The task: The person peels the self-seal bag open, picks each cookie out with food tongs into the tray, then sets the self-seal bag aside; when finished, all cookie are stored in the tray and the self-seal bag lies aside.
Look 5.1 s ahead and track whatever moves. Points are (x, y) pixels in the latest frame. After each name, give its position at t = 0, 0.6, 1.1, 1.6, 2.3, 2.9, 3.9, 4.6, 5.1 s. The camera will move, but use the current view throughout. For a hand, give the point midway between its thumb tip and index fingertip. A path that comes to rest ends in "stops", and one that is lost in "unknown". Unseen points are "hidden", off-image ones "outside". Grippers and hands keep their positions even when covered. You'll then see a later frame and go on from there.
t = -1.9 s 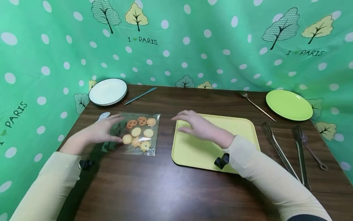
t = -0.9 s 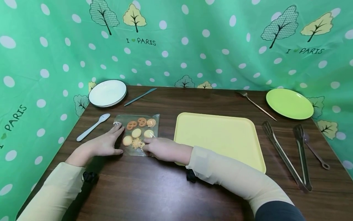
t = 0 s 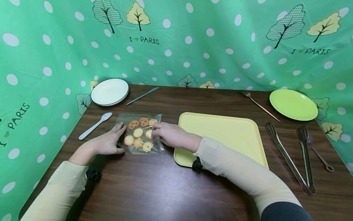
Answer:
left hand: (129, 139) (130, 139) (130, 139) (130, 139) (130, 139) (130, 139) (129, 133) stops
right hand: (163, 139) (168, 139) (160, 129) (169, 128) (160, 124) (177, 121) (173, 140) stops

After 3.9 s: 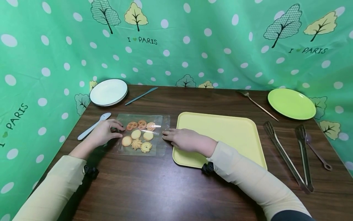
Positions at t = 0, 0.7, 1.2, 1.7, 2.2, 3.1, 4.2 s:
metal food tongs: (294, 156) (294, 156) (294, 156) (294, 156) (294, 156) (293, 154) (206, 139)
left hand: (128, 133) (128, 133) (126, 131) (122, 129) stops
right hand: (172, 140) (172, 140) (171, 140) (172, 140) (226, 136) (306, 156) (217, 142)

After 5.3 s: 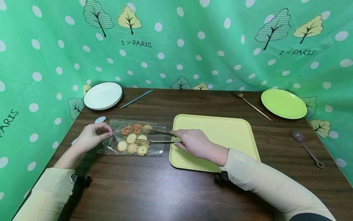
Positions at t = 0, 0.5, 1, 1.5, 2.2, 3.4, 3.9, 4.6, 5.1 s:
metal food tongs: (168, 138) (167, 137) (178, 137) (208, 132) (203, 136) (169, 133) (171, 134) (202, 135) (226, 136)
plain round cookie: (142, 139) (143, 139) (153, 137) (182, 129) (187, 127) stops
swirl cookie: (147, 129) (147, 129) (147, 129) (147, 129) (147, 129) (147, 129) (148, 130) (176, 127) (201, 127)
right hand: (177, 139) (177, 138) (189, 138) (219, 135) (212, 137) (178, 135) (179, 136) (213, 138) (238, 141)

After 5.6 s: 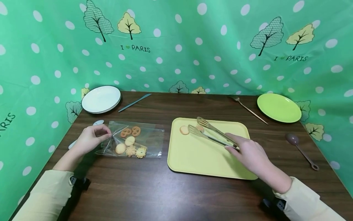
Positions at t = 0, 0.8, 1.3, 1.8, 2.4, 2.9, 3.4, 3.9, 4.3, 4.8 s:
metal food tongs: (220, 136) (178, 144) (170, 145) (171, 144) (169, 147) (173, 145) (205, 138) (238, 138) (239, 139) (217, 139)
scalloped ring cookie: (141, 152) (141, 152) (141, 152) (144, 146) (143, 148) (147, 146) (178, 135) (212, 131) stops
right hand: (231, 141) (186, 146) (180, 145) (180, 145) (179, 148) (184, 146) (219, 143) (251, 144) (252, 144) (229, 143)

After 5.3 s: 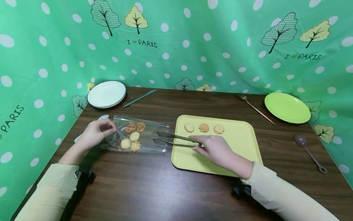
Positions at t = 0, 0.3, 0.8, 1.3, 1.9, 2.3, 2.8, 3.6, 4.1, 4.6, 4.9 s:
metal food tongs: (186, 142) (172, 141) (165, 141) (165, 140) (170, 141) (173, 140) (174, 140) (210, 139) (254, 141) (262, 144) (245, 138)
star-shaped cookie: (136, 146) (136, 146) (136, 146) (134, 147) (142, 142) (148, 140) (150, 139) (184, 132) (227, 131) (236, 132) (236, 132)
right hand: (196, 144) (183, 143) (174, 141) (175, 140) (180, 140) (183, 140) (184, 141) (224, 142) (269, 147) (277, 149) (258, 144)

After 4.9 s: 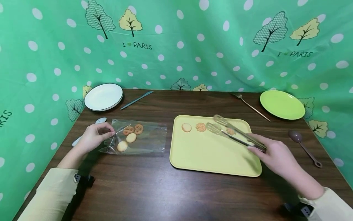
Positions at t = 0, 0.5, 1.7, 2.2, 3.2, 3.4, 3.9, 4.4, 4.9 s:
metal food tongs: (240, 136) (195, 140) (160, 138) (165, 140) (210, 146) (212, 148) (203, 143) (175, 138) (163, 133)
plain round cookie: (131, 138) (131, 138) (134, 137) (140, 139) (182, 139) (185, 140) (185, 140) hidden hidden
right hand: (253, 141) (204, 143) (168, 139) (174, 141) (221, 149) (224, 151) (213, 146) (184, 139) (171, 135)

